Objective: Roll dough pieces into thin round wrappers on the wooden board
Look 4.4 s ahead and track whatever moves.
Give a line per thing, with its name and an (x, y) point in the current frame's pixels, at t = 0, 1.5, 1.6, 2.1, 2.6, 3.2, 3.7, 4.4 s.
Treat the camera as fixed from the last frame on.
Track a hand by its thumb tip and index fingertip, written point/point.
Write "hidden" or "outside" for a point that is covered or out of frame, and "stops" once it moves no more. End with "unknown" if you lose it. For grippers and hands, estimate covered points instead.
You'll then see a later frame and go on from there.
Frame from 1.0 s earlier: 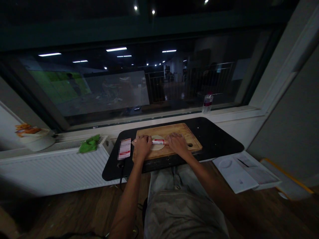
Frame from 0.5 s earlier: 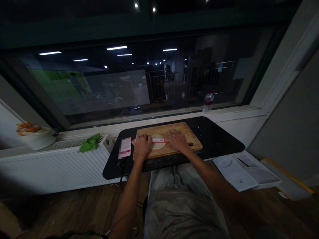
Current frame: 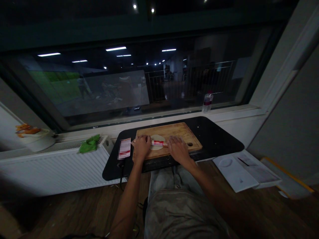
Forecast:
right hand: (168, 141)/(168, 138) (167, 152)/(165, 142) (167, 152)/(165, 141) (167, 146)/(166, 140) (165, 137)/(165, 137) (165, 143)/(164, 142) (166, 148)/(164, 142) (164, 143)/(164, 142)

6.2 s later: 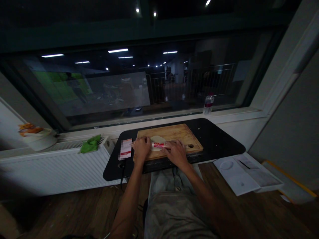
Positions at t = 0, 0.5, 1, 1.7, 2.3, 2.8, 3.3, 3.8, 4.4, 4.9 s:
right hand: (163, 148)/(164, 143) (162, 145)/(164, 143) (160, 145)/(164, 141) (161, 145)/(164, 141) (163, 148)/(164, 144) (166, 139)/(165, 141) (166, 134)/(167, 137) (167, 141)/(167, 142) (167, 150)/(165, 144) (167, 142)/(167, 142)

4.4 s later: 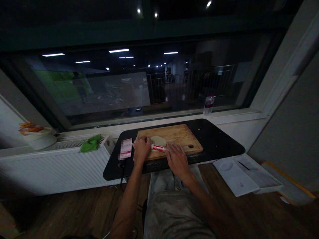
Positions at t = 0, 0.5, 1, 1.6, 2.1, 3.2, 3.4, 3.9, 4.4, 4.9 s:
wooden rolling pin with red and white label: (158, 148) (158, 145) (157, 143) (157, 141) (157, 143) (157, 147) stops
right hand: (167, 150)/(165, 144) (167, 142)/(167, 143) (167, 137)/(168, 139) (168, 136)/(166, 135) (168, 138)/(169, 140) (169, 147)/(167, 143) (169, 143)/(168, 144) (168, 139)/(168, 141) (168, 138)/(168, 141) (169, 143)/(168, 143)

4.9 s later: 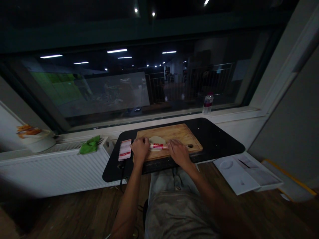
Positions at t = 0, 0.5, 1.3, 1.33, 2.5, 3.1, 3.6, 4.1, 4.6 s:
right hand: (169, 142)/(167, 143) (169, 147)/(166, 142) (168, 138)/(167, 140) (168, 138)/(167, 140) (169, 140)/(168, 143) (169, 141)/(167, 143) (169, 139)/(168, 142) (168, 134)/(167, 135) (168, 137)/(166, 137)

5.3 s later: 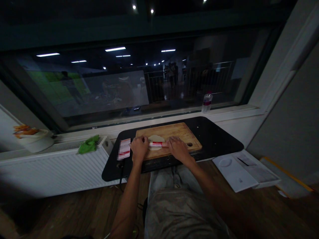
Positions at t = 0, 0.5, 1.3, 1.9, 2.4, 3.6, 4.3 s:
wooden rolling pin with red and white label: (156, 144) (156, 141) (156, 139) (156, 137) (157, 138) (156, 147) (158, 142)
left hand: (144, 137)/(145, 139) (147, 137)/(145, 137) (147, 134)/(147, 135) (148, 135)/(147, 137) (147, 136)/(146, 139) (149, 139)/(151, 138) (149, 138)/(150, 138)
right hand: (168, 141)/(168, 143) (168, 135)/(169, 138) (168, 129)/(169, 132) (167, 129)/(166, 128) (169, 131)/(166, 129) (163, 156)/(157, 145) (167, 138)/(167, 138)

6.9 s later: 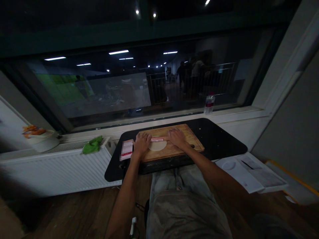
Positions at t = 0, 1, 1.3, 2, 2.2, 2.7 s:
wooden rolling pin with red and white label: (158, 139) (160, 127) stops
left hand: (149, 138)/(150, 136) (150, 135)/(150, 137) (158, 140)/(156, 138) (159, 147)/(159, 136) (163, 145)/(157, 136) (164, 147)/(159, 136)

